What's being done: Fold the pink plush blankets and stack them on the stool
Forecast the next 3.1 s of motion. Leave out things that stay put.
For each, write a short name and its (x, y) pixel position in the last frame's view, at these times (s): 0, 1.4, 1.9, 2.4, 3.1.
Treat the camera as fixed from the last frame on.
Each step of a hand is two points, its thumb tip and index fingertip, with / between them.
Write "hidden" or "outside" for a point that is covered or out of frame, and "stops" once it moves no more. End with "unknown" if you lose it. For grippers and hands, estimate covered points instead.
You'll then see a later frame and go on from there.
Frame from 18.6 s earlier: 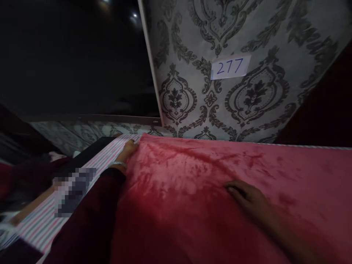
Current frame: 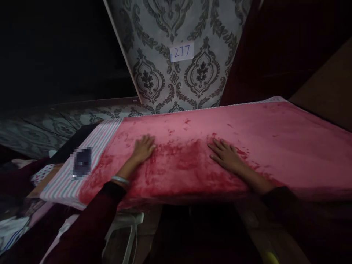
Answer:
pink plush blanket: (212, 150) (196, 156) (195, 152) (203, 157) (204, 157)
left hand: (154, 145)/(153, 137) (109, 175)/(109, 168) (100, 170)/(102, 164) (101, 168)/(96, 160) (103, 167)/(105, 161)

